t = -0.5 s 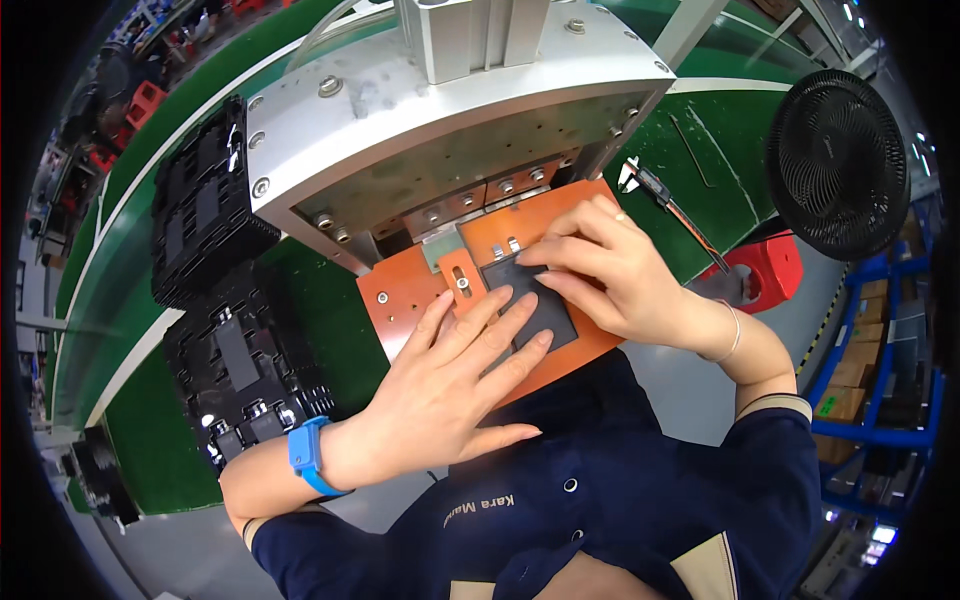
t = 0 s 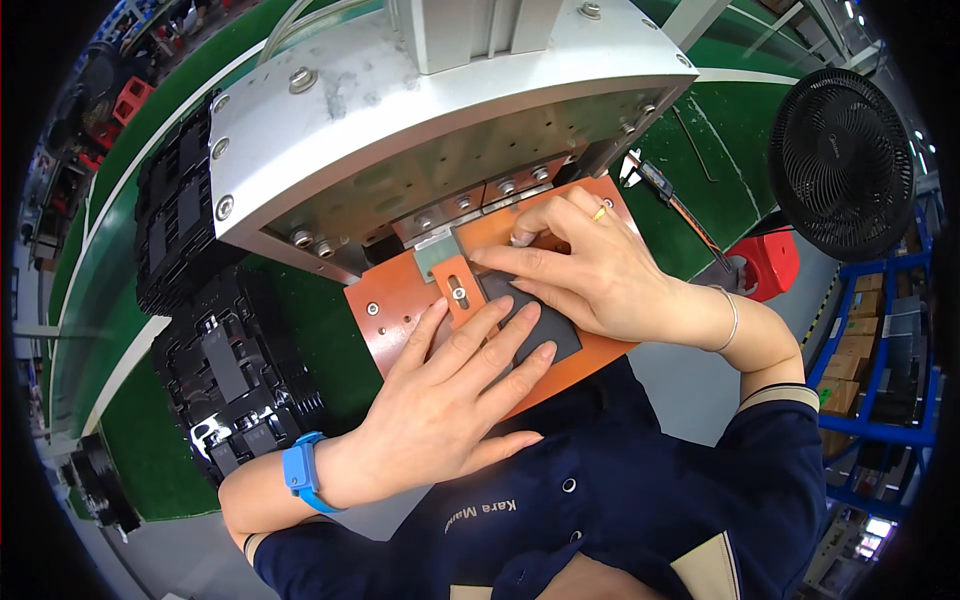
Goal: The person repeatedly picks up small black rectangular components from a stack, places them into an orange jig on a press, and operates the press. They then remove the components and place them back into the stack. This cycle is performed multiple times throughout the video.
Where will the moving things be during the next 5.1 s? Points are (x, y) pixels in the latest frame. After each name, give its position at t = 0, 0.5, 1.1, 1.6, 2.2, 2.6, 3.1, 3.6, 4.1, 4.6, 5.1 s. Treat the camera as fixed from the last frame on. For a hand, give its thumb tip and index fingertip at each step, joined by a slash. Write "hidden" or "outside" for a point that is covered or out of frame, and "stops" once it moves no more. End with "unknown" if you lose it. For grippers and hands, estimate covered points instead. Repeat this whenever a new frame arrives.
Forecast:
black rectangular battery cell: (530, 315) (529, 315) (533, 312) (529, 312) (532, 309) (533, 311) (532, 309) (529, 315) (507, 274) stops
left hand: (528, 441)/(545, 356) (526, 442)/(544, 359) (530, 442)/(550, 358) (527, 444)/(546, 360) (530, 439)/(549, 354) (528, 441)/(550, 356) (527, 439)/(547, 358) (520, 440)/(539, 360) (528, 444)/(521, 331) stops
right hand: (529, 281)/(496, 270) (532, 277)/(499, 266) (549, 264)/(519, 246) (545, 264)/(524, 245) (554, 264)/(532, 245) (561, 262)/(532, 241) (542, 278)/(505, 268) (541, 279)/(510, 251) (548, 338)/(539, 291) (542, 330)/(537, 286) (540, 328)/(530, 281)

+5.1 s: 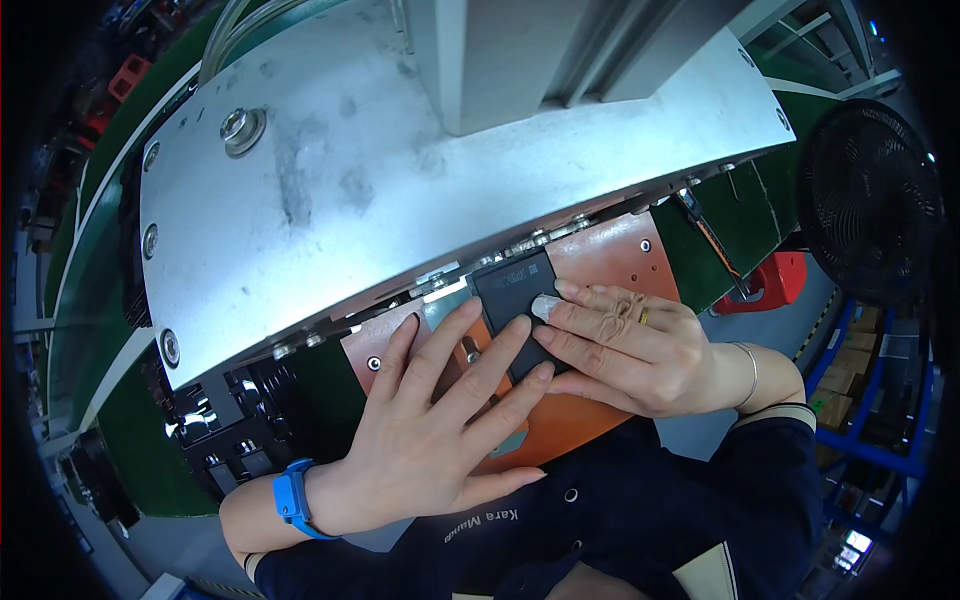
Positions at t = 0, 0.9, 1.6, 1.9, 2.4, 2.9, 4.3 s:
black rectangular battery cell: (525, 310) (523, 312) (527, 314) (534, 316) (532, 383) (521, 401) (455, 365)
digital caliper: (706, 229) (706, 229) (706, 229) (706, 229) (706, 229) (706, 229) (683, 206)
left hand: (533, 476)/(540, 379) (529, 470)/(542, 377) (523, 463)/(534, 374) (517, 455)/(543, 380) (536, 396)/(522, 380) (523, 412)/(513, 385) (464, 351)/(458, 342)
right hand: (556, 375)/(550, 328) (557, 373)/(554, 326) (580, 403)/(553, 329) (596, 307)/(580, 237) (584, 384)/(573, 309) (607, 350)/(574, 357) (691, 225)/(698, 205)

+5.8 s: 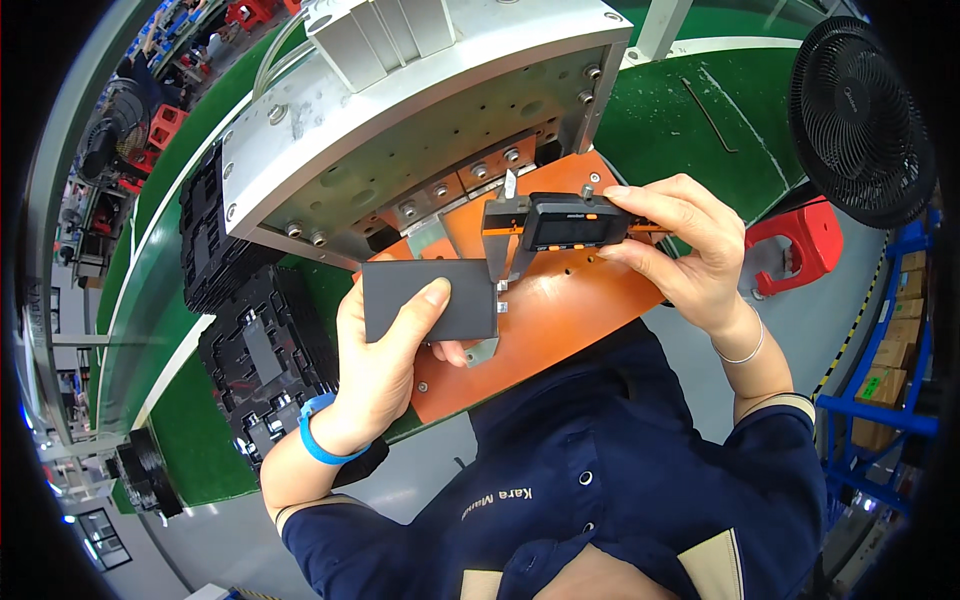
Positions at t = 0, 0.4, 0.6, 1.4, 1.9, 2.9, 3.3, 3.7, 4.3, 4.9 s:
black rectangular battery cell: (429, 300) (426, 297) (425, 294) (414, 299) (527, 279) stops
digital caliper: (607, 225) (611, 243) (607, 240) (691, 160) (679, 152) (659, 153) stops
left hand: (435, 284)/(450, 282) (426, 277)/(441, 271) (427, 274)/(438, 264) (422, 301)/(422, 267) (517, 304)/(532, 251) (540, 337)/(537, 294) stops
right hand: (604, 250)/(606, 190) (607, 266)/(611, 204) (601, 267)/(605, 204) (678, 179)/(692, 135) (664, 156)/(672, 134) (533, 243)/(508, 227) (533, 243)/(498, 219) (532, 252)/(514, 233) (537, 253)/(499, 235) (536, 259)/(488, 244)

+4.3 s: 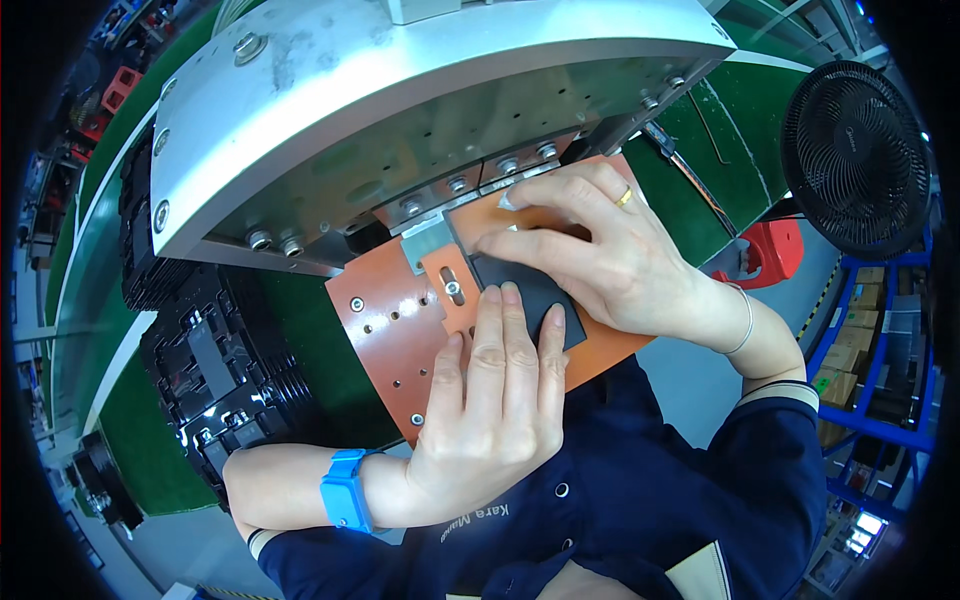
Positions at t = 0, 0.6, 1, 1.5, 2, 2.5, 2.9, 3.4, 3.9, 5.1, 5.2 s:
black rectangular battery cell: (528, 297) (527, 293) (521, 290) (501, 255) (504, 260) (506, 262) (507, 261) (505, 265) (503, 260) (516, 262) (554, 261)
left hand: (541, 354)/(543, 312) (544, 354)/(540, 309) (539, 353)/(534, 310) (505, 348)/(505, 287) (505, 341)/(505, 302) (507, 351)/(504, 302) (502, 347)/(504, 302) (501, 348)/(500, 302) (499, 350)/(498, 299) (562, 383)/(553, 349) (548, 396)/(525, 392)
right hand: (545, 260)/(510, 239) (542, 266)/(494, 248) (572, 337)/(550, 280) (553, 321)/(532, 269) (549, 323)/(537, 272) (548, 324)/(536, 272) (548, 323)/(538, 271) (548, 325)/(539, 274) (548, 323)/(538, 272) (557, 262)/(536, 187) (589, 270)/(564, 200)

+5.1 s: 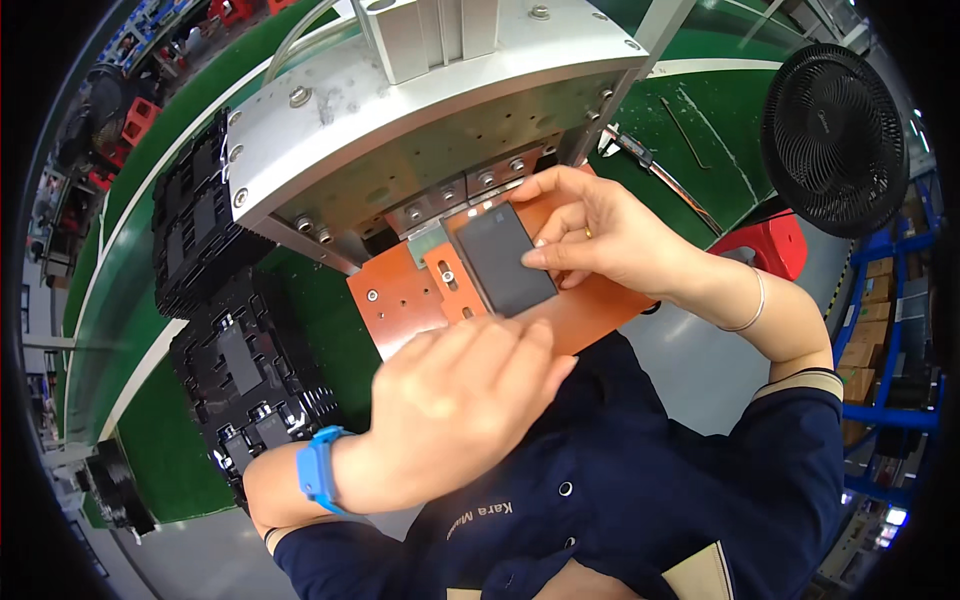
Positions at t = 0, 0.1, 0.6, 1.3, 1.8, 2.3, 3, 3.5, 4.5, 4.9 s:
black rectangular battery cell: (506, 261) (536, 258) (557, 345) (444, 282) (434, 293) (437, 297) (435, 297) (435, 296) stops
digital caliper: (654, 169) (654, 169) (654, 169) (654, 171) (673, 202) (614, 217) (610, 221) (609, 223) (608, 235) (604, 235)
left hand: (545, 357)/(533, 324) (528, 360)/(511, 363) (420, 278)/(574, 355) (459, 281)/(467, 263) (454, 290)/(464, 261) (454, 298)/(462, 265) (454, 297)/(457, 261) (454, 295)/(460, 258) (446, 293)/(453, 267) (443, 292)/(448, 262)
right hand: (538, 257)/(521, 199) (565, 261)/(543, 208) (599, 323)/(591, 325) (661, 185)/(665, 169) (658, 225)/(667, 162) (609, 248)/(614, 178) (605, 249)/(612, 182) (604, 250)/(610, 183) (602, 259)/(608, 193) (597, 259)/(606, 194)

